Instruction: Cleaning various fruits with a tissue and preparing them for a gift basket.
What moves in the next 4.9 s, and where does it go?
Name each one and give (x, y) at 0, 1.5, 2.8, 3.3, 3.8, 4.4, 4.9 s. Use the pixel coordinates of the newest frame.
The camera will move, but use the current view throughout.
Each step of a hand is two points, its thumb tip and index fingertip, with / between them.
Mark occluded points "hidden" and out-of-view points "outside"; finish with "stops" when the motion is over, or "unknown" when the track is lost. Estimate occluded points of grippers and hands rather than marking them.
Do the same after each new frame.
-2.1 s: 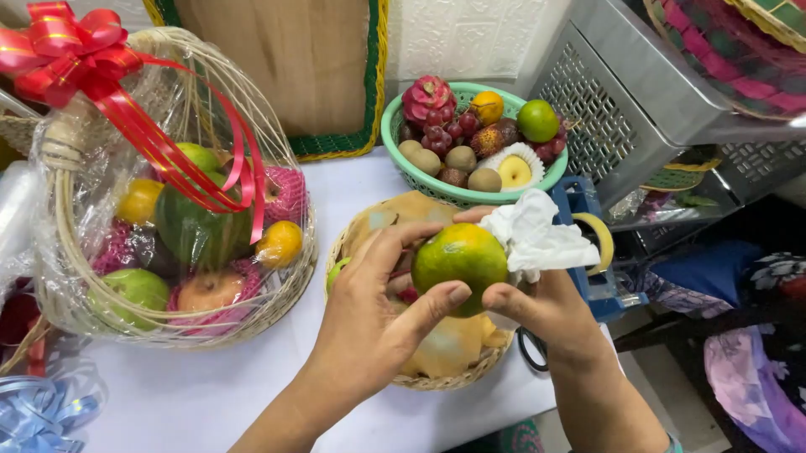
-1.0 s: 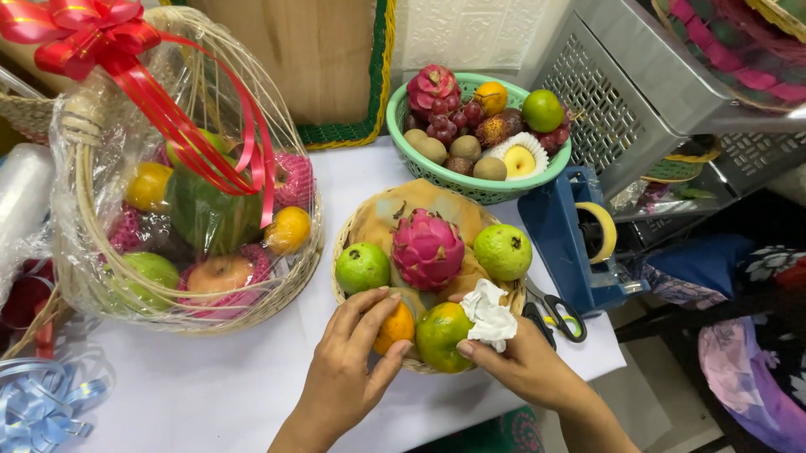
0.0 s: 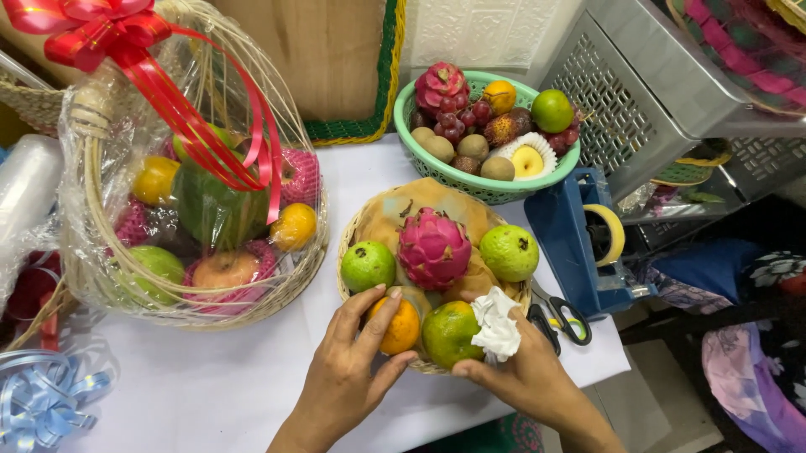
large green-yellow citrus: (452, 335) (460, 341) (467, 337) (476, 329) (461, 342) (495, 363) (486, 334)
crumpled white tissue: (496, 325) (546, 324) (754, 418) (619, 324) (507, 352) (541, 288) (566, 338)
left hand: (414, 351)/(397, 294) (476, 387)/(449, 306) (473, 373)/(471, 307) (498, 363)/(451, 292) (481, 366)/(447, 309) (511, 410)/(459, 318) (501, 377)/(459, 292)
right hand: (454, 368)/(463, 296) (531, 327)/(504, 298) (801, 431)/(756, 377) (627, 330)/(558, 293) (469, 357)/(456, 291) (523, 296)/(486, 278) (536, 343)/(500, 282)

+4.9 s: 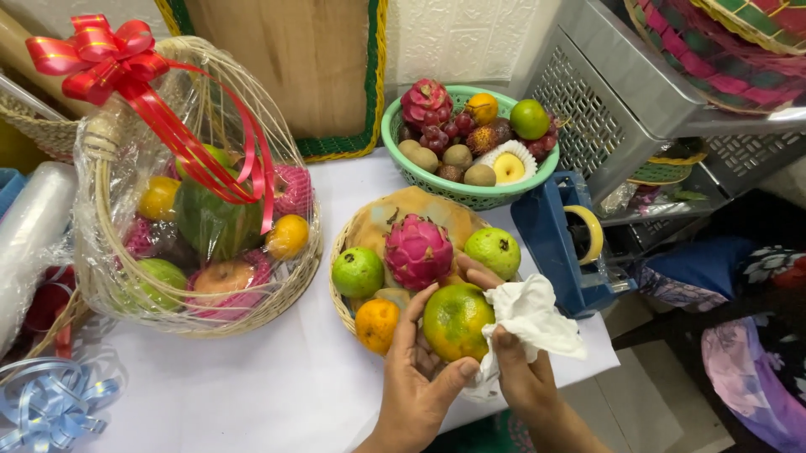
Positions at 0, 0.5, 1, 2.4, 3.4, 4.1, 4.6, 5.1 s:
large green-yellow citrus: (458, 322) (477, 345) (466, 345) (486, 344) (463, 325) (475, 335) (456, 339) (444, 334)
crumpled white tissue: (529, 321) (516, 302) (511, 303) (538, 286) (537, 310) (533, 320) (514, 334) (494, 328)
left hand: (471, 360)/(437, 287) (466, 379)/(452, 307) (472, 368)/(459, 294) (490, 372)/(475, 305) (481, 356)/(440, 295) (480, 377)/(442, 310) (469, 384)/(418, 331) (464, 369)/(414, 314)
right hand: (500, 326)/(471, 274) (507, 298)/(458, 291) (493, 309)/(449, 293) (522, 291)/(477, 268) (522, 314)/(491, 286) (497, 350)/(479, 289) (469, 365)/(472, 293) (460, 350)/(445, 296)

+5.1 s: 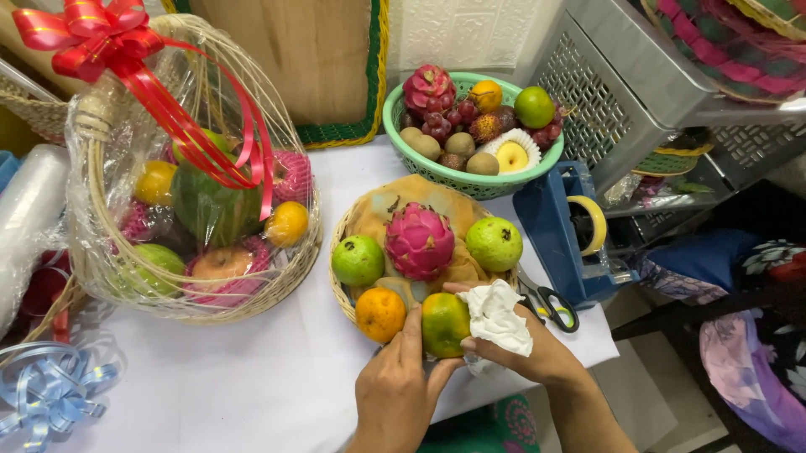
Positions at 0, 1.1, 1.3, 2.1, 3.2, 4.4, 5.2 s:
crumpled white tissue: (496, 320) (488, 334) (483, 337) (482, 341) (483, 340) (505, 339) (496, 341)
left hand: (465, 361)/(416, 304) (416, 351)/(386, 325) (412, 350)/(380, 312) (396, 338)/(380, 305) (398, 341)/(390, 305) (407, 339)/(384, 303) (403, 339)/(371, 298)
right hand: (463, 341)/(448, 287) (452, 347)/(453, 294) (449, 347)/(452, 296) (451, 352)/(454, 294) (451, 348)/(454, 294) (467, 344)/(472, 296) (466, 340)/(467, 297)

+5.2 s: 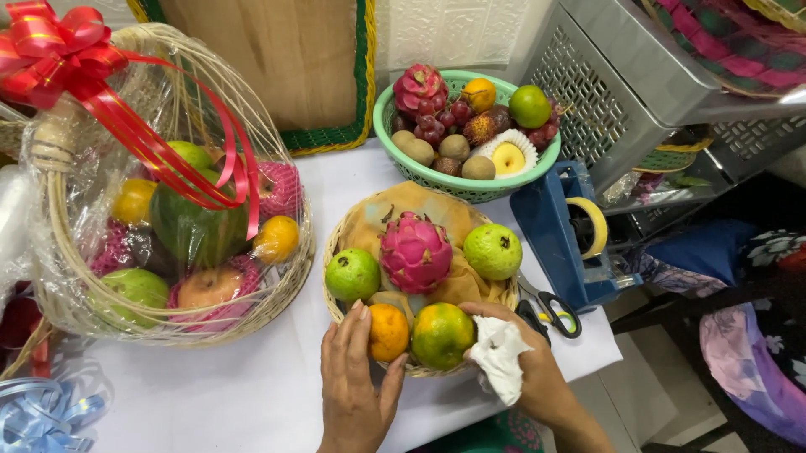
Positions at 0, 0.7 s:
crumpled white tissue: (497, 355) (595, 325)
right hand: (467, 355)/(466, 309) (555, 307)/(553, 282)

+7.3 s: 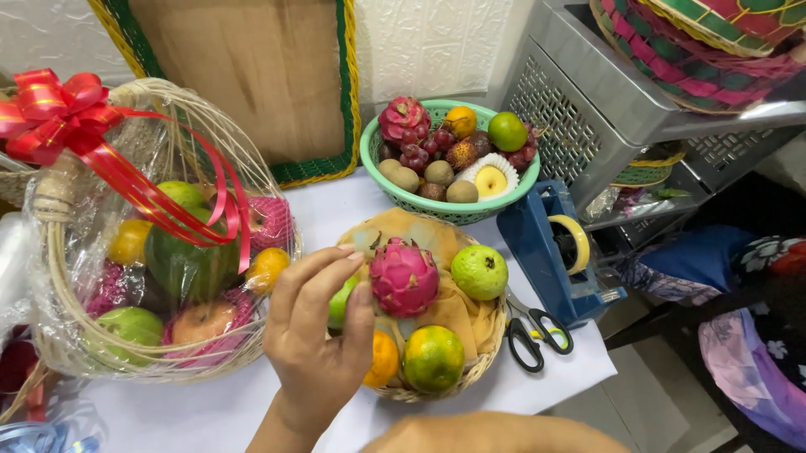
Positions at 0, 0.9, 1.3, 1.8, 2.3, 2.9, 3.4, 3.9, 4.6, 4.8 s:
crumpled white tissue: hidden (383, 284) (402, 312) (375, 327) (372, 324) (359, 331) (330, 318) (297, 325) (299, 317) (282, 314)
left hand: (359, 284)/(357, 258) (351, 317)/(355, 296) (383, 327)/(397, 301) (373, 341)/(374, 349) (396, 348)/(380, 301) (372, 334)/(360, 312) (329, 316)/(330, 287) (289, 321)/(283, 288) (290, 318)/(288, 287) (271, 316)/(263, 283)
right hand: outside (404, 279)/(372, 219) (390, 270)/(357, 213) (383, 358)/(325, 274) (361, 307)/(343, 273) (361, 302)/(340, 279) (472, 153)/(469, 123) (500, 155)/(510, 100) (507, 157)/(498, 113) (506, 150)/(497, 101)

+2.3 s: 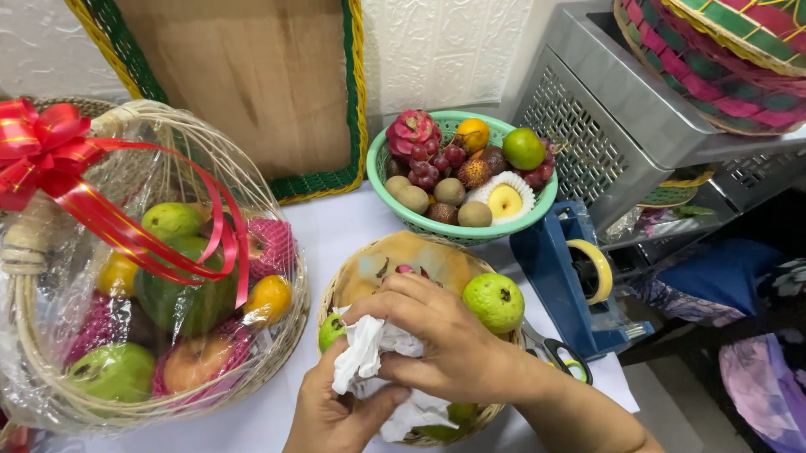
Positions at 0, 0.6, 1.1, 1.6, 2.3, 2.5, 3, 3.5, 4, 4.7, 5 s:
crumpled white tissue: (382, 367) (366, 375) (336, 352) (301, 357) (302, 348) (285, 345) (286, 346) (291, 346) (293, 344) (283, 340) (286, 341)
small green citrus: (523, 148) (523, 148) (523, 148) (523, 148) (519, 150) (520, 142) (527, 132) (496, 129) (451, 157) (445, 181) (445, 181)
left hand: (407, 390)/(389, 336) (380, 372)/(368, 347) (334, 352)/(336, 317) (292, 354)/(287, 315) (293, 350)/(292, 314) (273, 349)/(265, 310) (277, 347)/(274, 303) (281, 345)/(284, 308) (285, 347)/(284, 317) (272, 344)/(269, 306) (277, 347)/(271, 310)
right hand: (370, 353)/(350, 318) (370, 350)/(347, 325) (494, 182)/(490, 149) (518, 174)/(529, 114) (526, 175)/(517, 128) (525, 168)/(517, 116) (522, 158)/(530, 108) (492, 157)/(496, 106) (456, 182)/(442, 139) (454, 189)/(434, 148) (499, 130)/(494, 113)

